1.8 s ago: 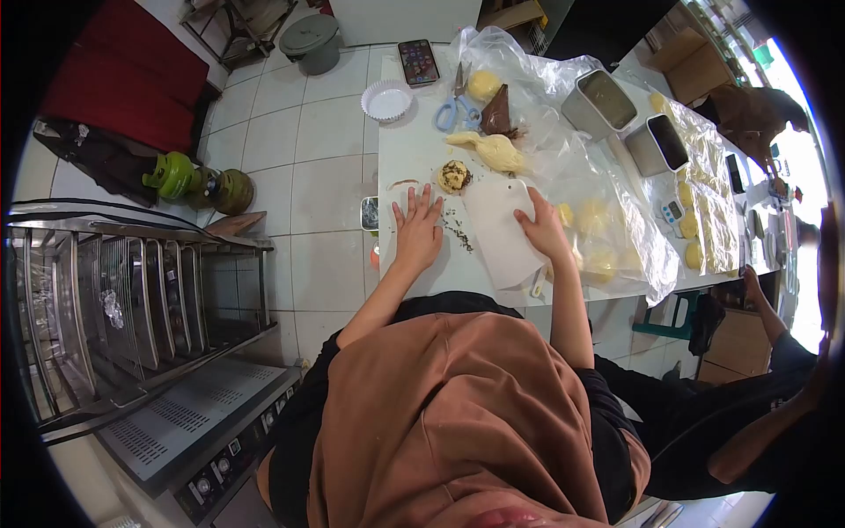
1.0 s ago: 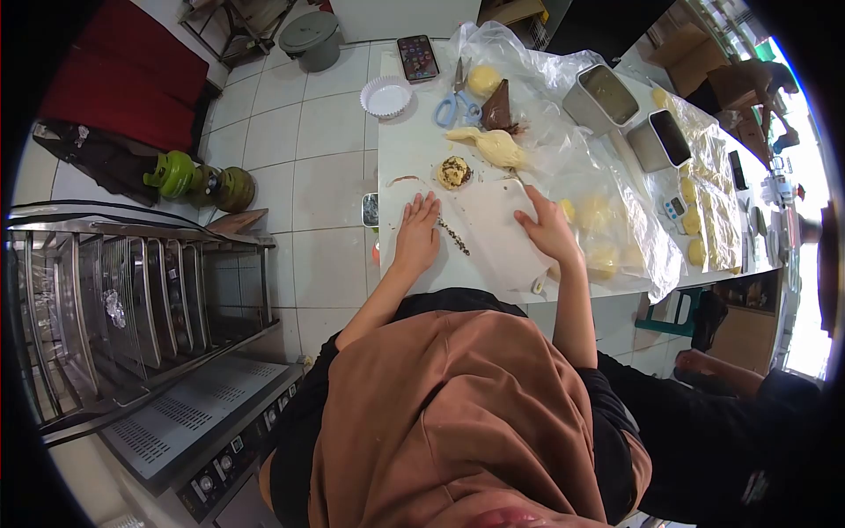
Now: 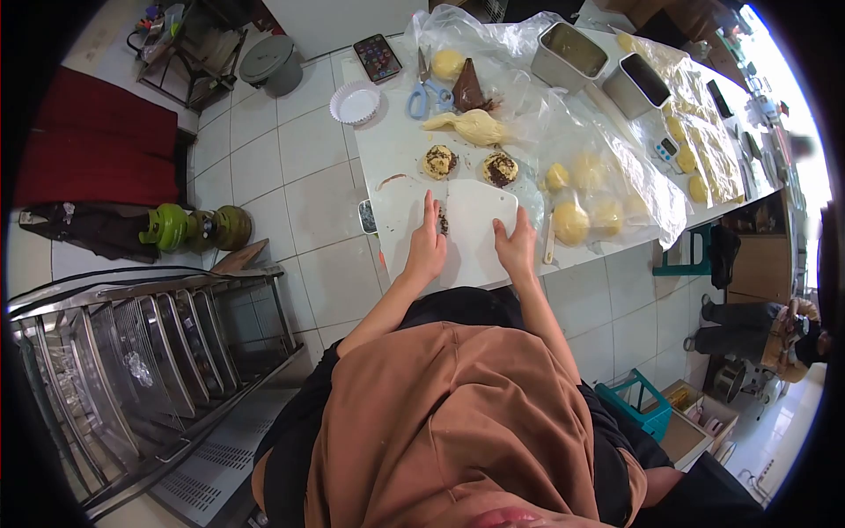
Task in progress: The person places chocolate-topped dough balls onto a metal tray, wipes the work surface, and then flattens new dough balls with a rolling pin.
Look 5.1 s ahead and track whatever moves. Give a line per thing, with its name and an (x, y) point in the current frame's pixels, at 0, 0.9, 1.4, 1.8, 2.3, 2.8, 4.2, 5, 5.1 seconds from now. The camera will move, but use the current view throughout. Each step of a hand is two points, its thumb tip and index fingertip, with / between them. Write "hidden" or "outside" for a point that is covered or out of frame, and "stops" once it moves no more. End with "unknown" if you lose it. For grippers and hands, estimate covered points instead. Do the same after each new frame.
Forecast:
white plastic dough scraper: (478, 232) (481, 197) (475, 175) (476, 174) (476, 174) (546, 187) (535, 187) stops
pinch of chocolate sprinkles: (442, 222) (449, 171) (435, 159) (439, 155) (439, 161) hidden hidden hidden hidden
left hand: (435, 237)/(424, 189) (433, 169)/(420, 140) (450, 163)/(433, 131) (445, 156)/(440, 135) (431, 153)/(431, 137) (466, 163)/(471, 152) (510, 179)/(506, 149) (509, 173)/(512, 145) (513, 179)/(516, 152)
right hand: (499, 221)/(509, 207) (510, 183)/(512, 174) (496, 162)/(507, 152) (498, 163)/(507, 154) (502, 162)/(507, 153) (573, 181)/(576, 174) (559, 182)/(570, 171) stops

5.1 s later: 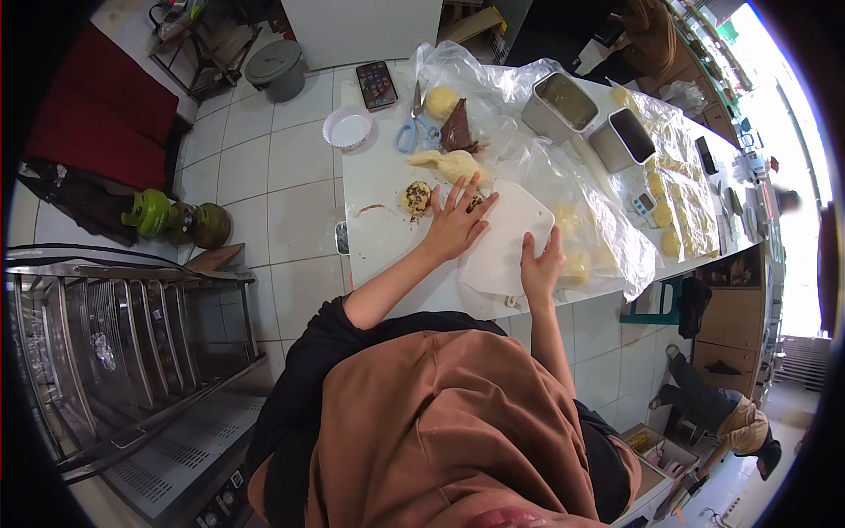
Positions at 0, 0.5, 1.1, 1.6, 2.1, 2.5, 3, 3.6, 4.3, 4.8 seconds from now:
white plastic dough scraper: (507, 240) (510, 244) (515, 246) (522, 242) (516, 245) (526, 238) (596, 202) stops
chocolate-topped dough ball: (475, 203) (475, 203) (475, 203) (475, 203) (475, 203) (475, 203) (475, 203) (469, 218) (456, 209) (467, 210)
left hand: (486, 223)/(493, 197) (473, 214)/(478, 203) (480, 206)/(477, 202) (482, 210)/(477, 208) (484, 199)/(481, 195) (479, 202)/(475, 196) (462, 210)/(461, 203) (326, 281)/(331, 275) (293, 325)/(298, 321) (292, 368)/(295, 364)
right hand: (530, 237)/(540, 227) (533, 240)/(543, 227) (536, 239)/(546, 226) (544, 235)/(554, 224) (537, 232)/(544, 219) (547, 226)/(555, 215) (622, 207)/(624, 207) (471, 239)/(469, 197) (466, 225)/(463, 192) (468, 217)/(468, 193)

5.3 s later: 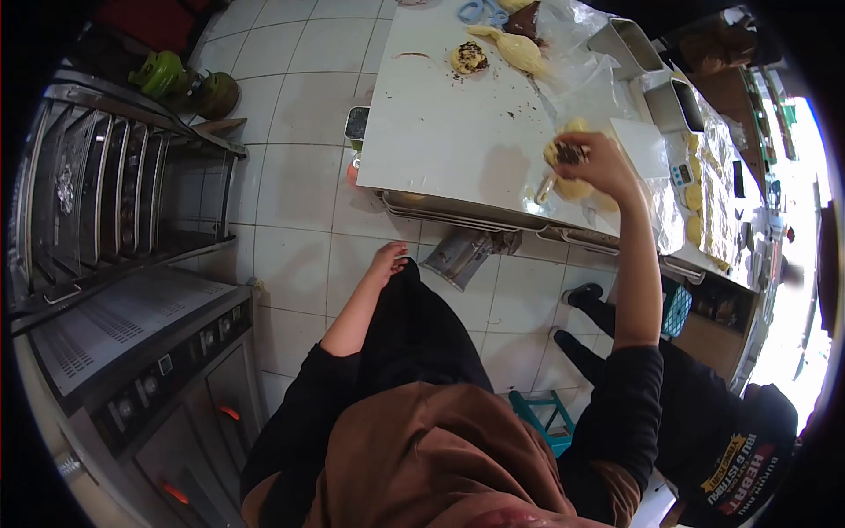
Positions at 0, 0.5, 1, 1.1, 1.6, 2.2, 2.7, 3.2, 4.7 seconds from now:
chocolate-topped dough ball: (568, 154) (489, 283) (493, 289) (495, 288) (482, 277) (487, 264) (480, 273) stops
chocolate-topped dough ball: (467, 58) (467, 58) (467, 58) (467, 58) (467, 58) (467, 58) (467, 58) (467, 58) (470, 266)
metal baking tray: (462, 219) (462, 219) (451, 224) (449, 232) (444, 268) (438, 274) (438, 275) (444, 270) (444, 279)
left hand: (400, 246)/(404, 242) (421, 216)/(419, 212) (421, 234)/(422, 230) (417, 253)/(418, 250) (403, 331)/(401, 329) (402, 334)/(400, 336) (403, 333)/(404, 325) (403, 324)/(404, 315) (399, 348)/(399, 342)
right hand: (560, 170)/(561, 143) (502, 298)/(495, 273) (497, 301)/(494, 281) (496, 299)/(495, 280) (481, 283)/(482, 268) (488, 274)/(486, 254) (501, 272)/(505, 254) (472, 118)/(489, 74) (471, 278)/(465, 258)

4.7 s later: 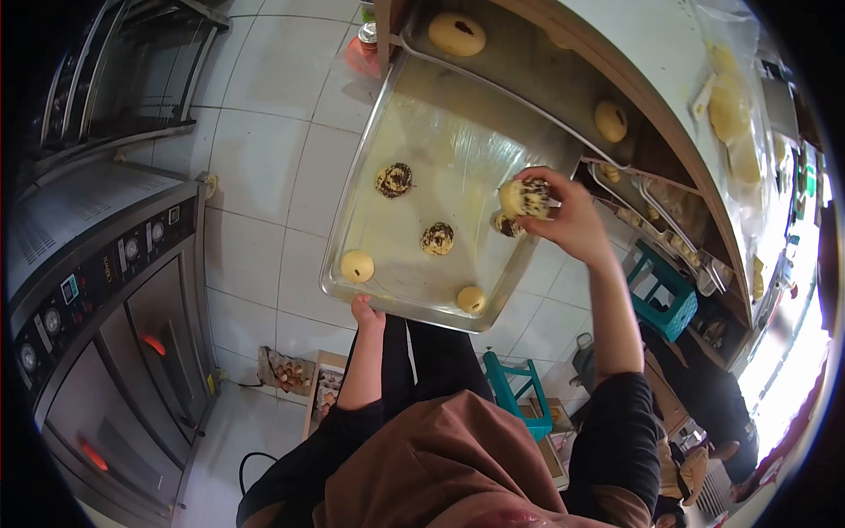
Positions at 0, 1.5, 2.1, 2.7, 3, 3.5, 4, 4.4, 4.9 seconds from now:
chocolate-topped dough ball: (526, 198) (466, 162) (466, 158) (480, 138) stops
left hand: (365, 294)/(367, 284) (366, 297)/(367, 280) (368, 293)/(369, 278) (365, 283)/(368, 270) (367, 275)/(369, 264) stops
right hand: (524, 220)/(520, 181) (465, 173)/(463, 147) (457, 171)/(472, 138) (746, 140)/(754, 103) outside/(725, 17) unknown

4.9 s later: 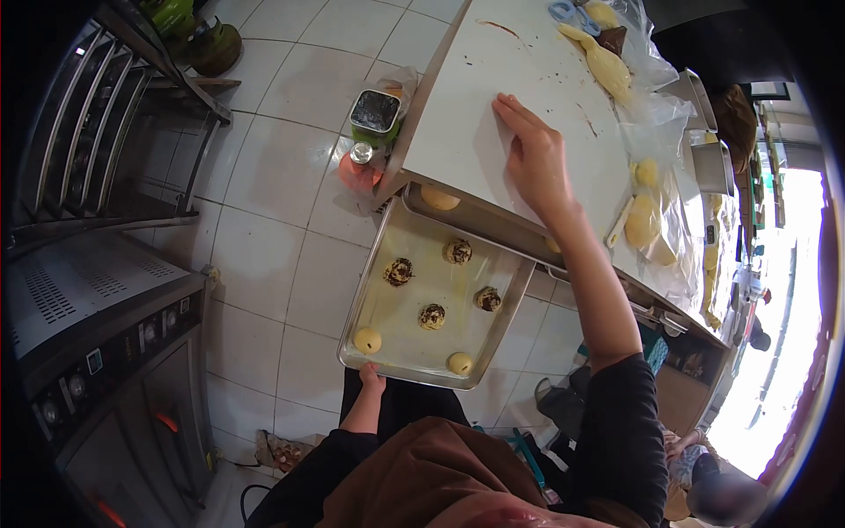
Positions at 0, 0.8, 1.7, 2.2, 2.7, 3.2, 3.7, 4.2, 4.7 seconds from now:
metal baking tray: (437, 294) (436, 295) (437, 299) (438, 300) (438, 301) (440, 301) (444, 302) (460, 274) (488, 255)
left hand: (375, 364)/(373, 359) (375, 366)/(373, 360) (374, 367)/(372, 361) (373, 368)/(371, 363) (372, 367)/(369, 367) (372, 368)/(368, 368) (376, 362)/(373, 359) (406, 295)/(408, 289) (394, 359)/(389, 322)
right hand: (524, 137)/(498, 103) (527, 158)/(519, 151) (479, 278)/(477, 271) (467, 254)/(470, 247) (472, 257)/(469, 246) (489, 276)/(489, 268) (504, 299)/(507, 293) (537, 346)/(532, 338) (392, 323)/(356, 314)

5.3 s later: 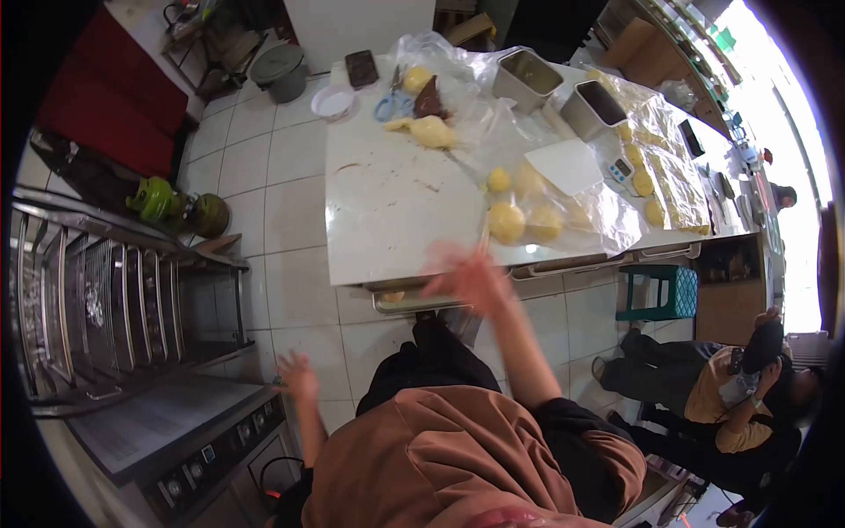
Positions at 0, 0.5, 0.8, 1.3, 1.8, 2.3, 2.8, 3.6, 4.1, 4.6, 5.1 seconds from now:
white plastic dough scraper: (565, 166) (573, 162) (461, 187) (382, 145) (356, 171) (367, 268) (397, 139) (487, 100) (547, 128) (550, 138) (550, 138)
left hand: (304, 356)/(290, 350) (266, 306)/(261, 307) (241, 268)/(243, 269) (230, 242)/(237, 244) (230, 244)/(238, 249) (238, 245)/(245, 250) (254, 227)/(260, 227) (292, 238)/(289, 234) (293, 204)/(291, 198) (294, 201)/(294, 195) (313, 205)/(311, 194)
right hand: (486, 242)/(436, 247) (589, 156)/(607, 161) (488, 204)/(481, 188) (385, 157)/(373, 144) (355, 182)/(343, 165) (361, 286)/(345, 265) (399, 145)/(386, 135) (524, 121)/(501, 96) (545, 138)/(535, 123) (594, 214)/(596, 222) (528, 234)/(525, 239)

